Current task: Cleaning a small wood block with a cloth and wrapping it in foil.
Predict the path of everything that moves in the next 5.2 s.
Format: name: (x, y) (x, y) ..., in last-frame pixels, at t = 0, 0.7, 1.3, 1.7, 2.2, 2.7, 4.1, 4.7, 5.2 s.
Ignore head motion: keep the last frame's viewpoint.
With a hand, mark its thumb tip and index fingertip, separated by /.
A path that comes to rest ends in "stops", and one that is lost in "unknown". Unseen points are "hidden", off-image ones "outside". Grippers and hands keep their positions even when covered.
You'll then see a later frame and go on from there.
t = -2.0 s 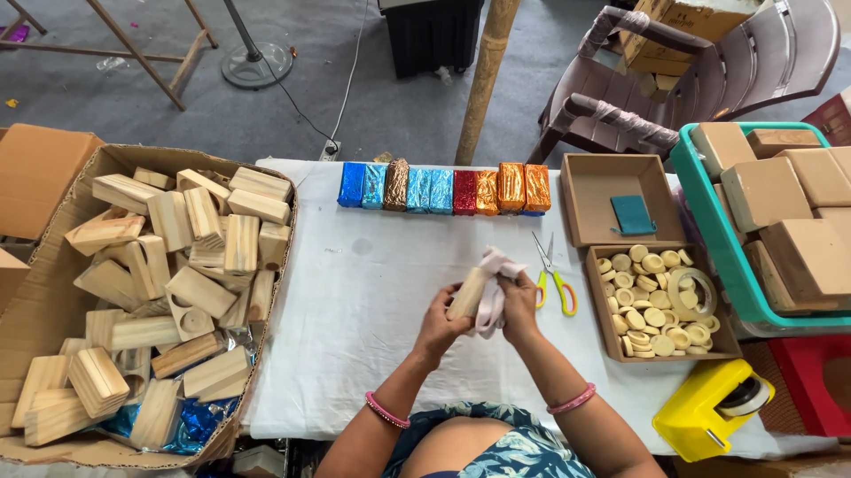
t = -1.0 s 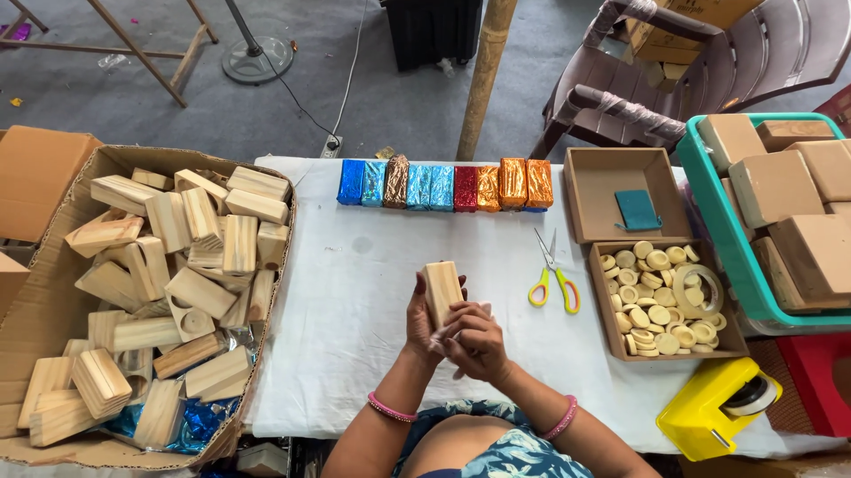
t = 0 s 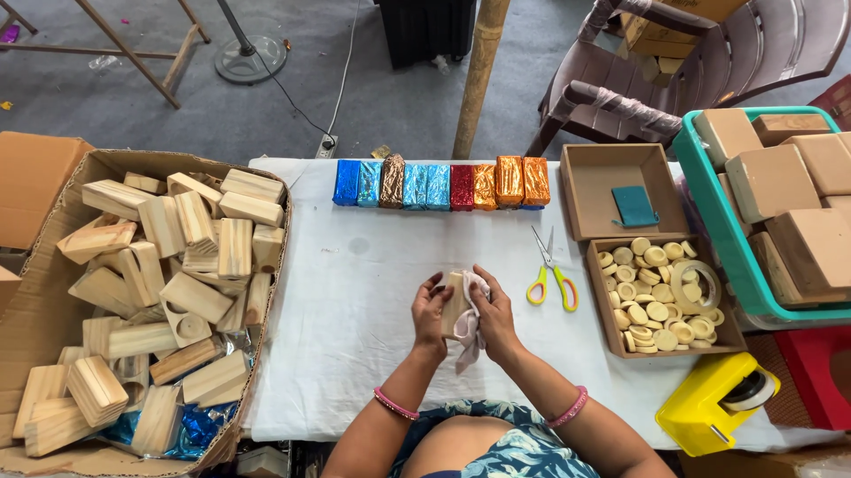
small wood block: (455, 303) (456, 319) (449, 302) (440, 319) (439, 310) (448, 296) (437, 296) (450, 294) (458, 311)
pale pink cloth: (469, 319) (463, 317) (466, 287) (453, 298) (443, 308) (468, 336) (452, 344) (467, 354) (475, 313)
left hand: (447, 288)/(442, 275) (449, 293)/(468, 290) (438, 283)/(447, 272) (425, 292)/(449, 284) (423, 285)/(446, 274) (425, 282)/(453, 282) (425, 275)/(436, 268) (430, 278)/(454, 279) (460, 304)/(464, 288)
right hand: (474, 284)/(472, 266) (455, 320)/(450, 301) (462, 294)/(459, 276) (433, 317)/(426, 306) (430, 321)/(423, 303) (444, 351)/(434, 348) (450, 354)/(434, 334) (451, 346)/(441, 351) (472, 284)/(464, 274)

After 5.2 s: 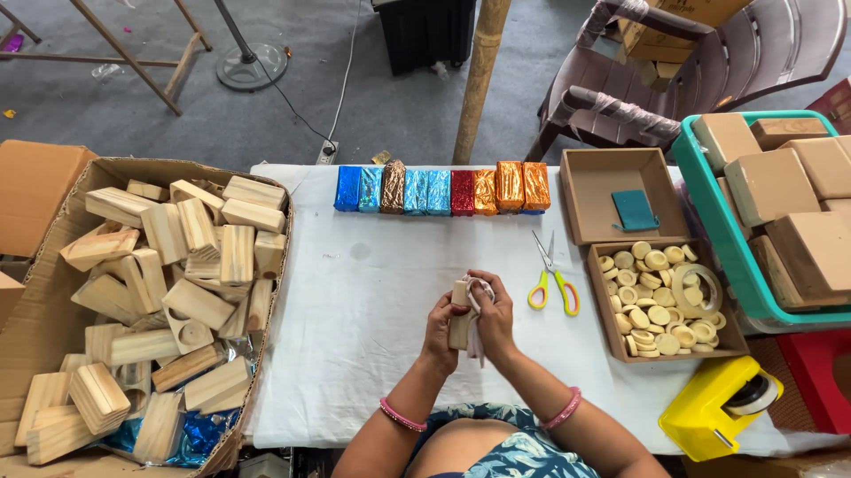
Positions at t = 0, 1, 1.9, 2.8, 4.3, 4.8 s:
small wood block: (460, 313) (465, 325) (434, 299) (441, 326) (459, 310) (467, 306)
pale pink cloth: (477, 316) (469, 287) (457, 321) (482, 329) (505, 309) (496, 319)
left hand: (463, 307)/(467, 290) (473, 312)/(470, 296) (423, 280)/(418, 269) (444, 339)/(434, 298) (459, 332)/(442, 304) (465, 323)/(452, 302)
right hand: (474, 287)/(466, 277) (467, 292)/(462, 270) (447, 314)/(458, 273) (459, 360)/(448, 313) (476, 321)/(464, 299) (490, 337)/(487, 320)

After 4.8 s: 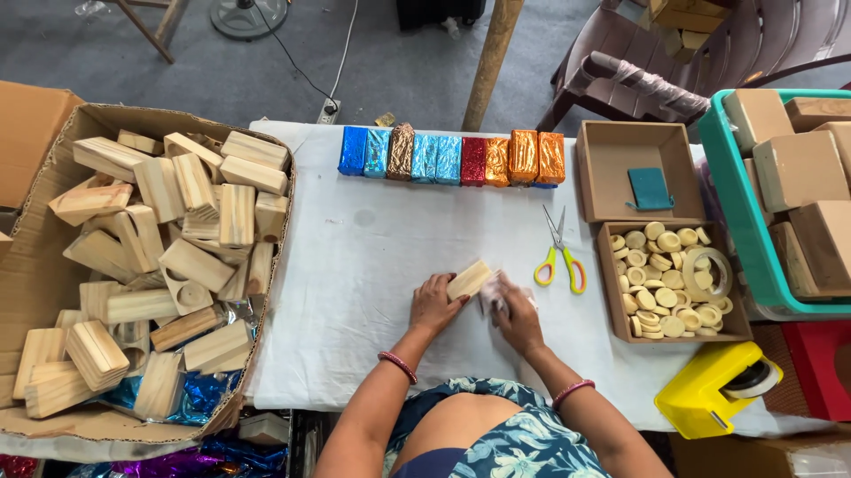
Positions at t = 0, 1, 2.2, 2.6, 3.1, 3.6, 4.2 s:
small wood block: (468, 280) (457, 307) (464, 300) (457, 301) (466, 289) (465, 291) (472, 299)
pale pink cloth: (497, 295) (465, 279) (475, 265) (453, 270) (479, 274) (475, 326) (512, 287)
left hand: (466, 298)/(453, 276) (458, 280)/(462, 273) (477, 301)/(467, 266) (453, 270)/(465, 258) (458, 267)/(475, 261) (456, 275)/(455, 263) (465, 304)/(465, 286)
right hand: (490, 312)/(488, 295) (457, 297)/(463, 267) (481, 278)/(477, 254) (451, 293)/(459, 258) (453, 317)/(453, 284) (486, 269)/(465, 265) (482, 271)/(486, 276)

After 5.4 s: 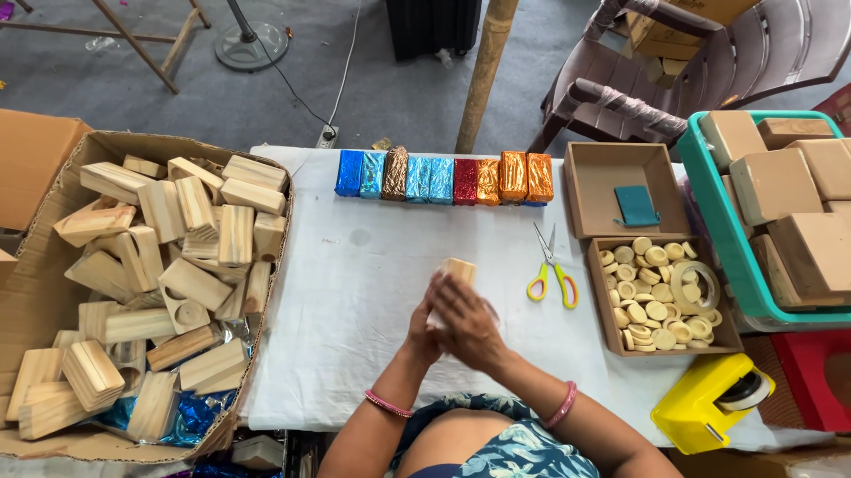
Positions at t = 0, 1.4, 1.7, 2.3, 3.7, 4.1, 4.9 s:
small wood block: (456, 285) (459, 288) (436, 274) (451, 289) (464, 296) (456, 292) (457, 310)
pale pink cloth: (459, 312) (470, 332) (482, 333) (469, 302) (483, 263) (471, 314) (476, 308)
left hand: (429, 288)/(445, 272) (461, 294)/(463, 270) (436, 281)/(429, 261) (422, 274)/(457, 271) (442, 284)/(453, 264) (400, 280)/(447, 264) (427, 285)/(475, 280)
right hand: (434, 320)/(438, 285) (487, 288)/(475, 270) (476, 304)/(471, 286) (458, 321)/(447, 288) (478, 277)/(483, 245) (446, 342)/(432, 320) (446, 337)/(445, 315)

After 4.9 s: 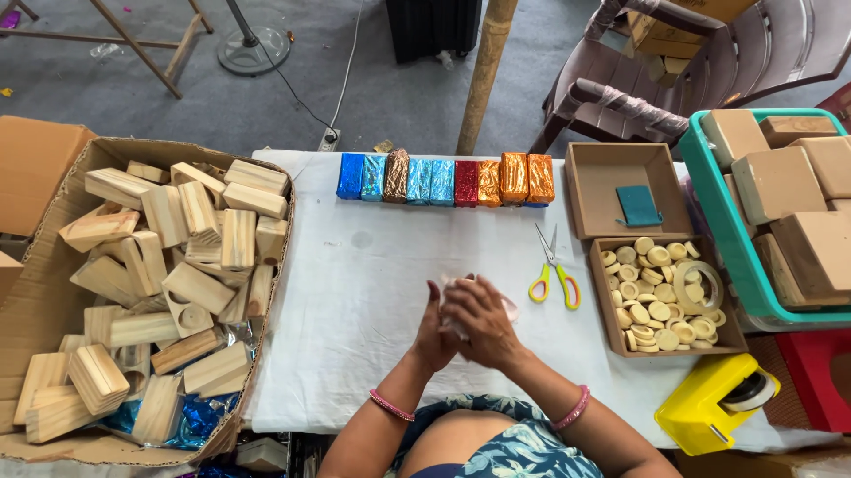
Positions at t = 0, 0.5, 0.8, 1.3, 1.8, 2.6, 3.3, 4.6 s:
small wood block: (455, 308) (467, 318) (450, 320) (452, 295) (456, 291) (432, 299) stops
pale pink cloth: (472, 305) (476, 295) (467, 332) (449, 305) (513, 318) (527, 326) (520, 312) (520, 312)
silver and brown foil sheet: hidden hidden hidden hidden hidden outside outside (299, 428)
left hand: (425, 284)/(472, 279) (476, 322)/(470, 295) (446, 307)/(441, 303) (414, 282)/(455, 283) (453, 279)/(434, 271) (354, 373)/(344, 368) outside (307, 430)/(271, 422)
right hand: (444, 336)/(443, 314) (486, 276)/(470, 281) (471, 312)/(462, 314) (455, 334)/(445, 301) (535, 329)/(522, 318) (496, 344)/(503, 306) (371, 412)/(355, 377) (343, 377)/(334, 363)

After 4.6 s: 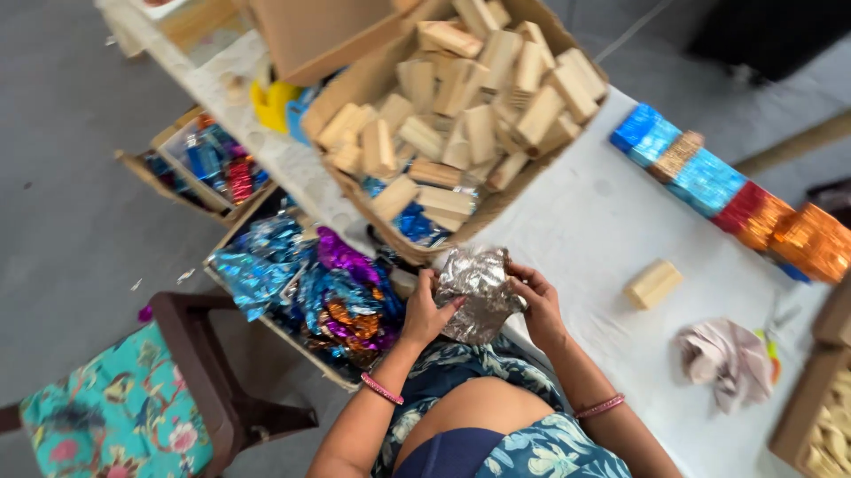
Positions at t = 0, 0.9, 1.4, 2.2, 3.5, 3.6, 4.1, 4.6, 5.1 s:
small wood block: (654, 284) (654, 284) (654, 284) (654, 284) (673, 275) (681, 261) (603, 280) (589, 289) (601, 276)
silver and brown foil sheet: (475, 292) (593, 320) (580, 315) (574, 281) (584, 294) (583, 292) (582, 285) (586, 283) (580, 273)
left hand: (462, 299)/(439, 273) (600, 314)/(624, 274) (589, 272)/(587, 266) (586, 255)/(583, 229) (558, 321)/(582, 271) (557, 317)/(572, 264) (556, 316)/(583, 252) (550, 310)/(560, 276) (575, 299)/(568, 278)
right hand: (513, 283)/(509, 268) (578, 319)/(583, 305) (594, 310)/(591, 304) (594, 305)/(606, 299) (625, 293)/(672, 277) (630, 289)/(677, 274) (574, 314)/(586, 280) (564, 352)/(568, 320) (586, 307)/(595, 299)

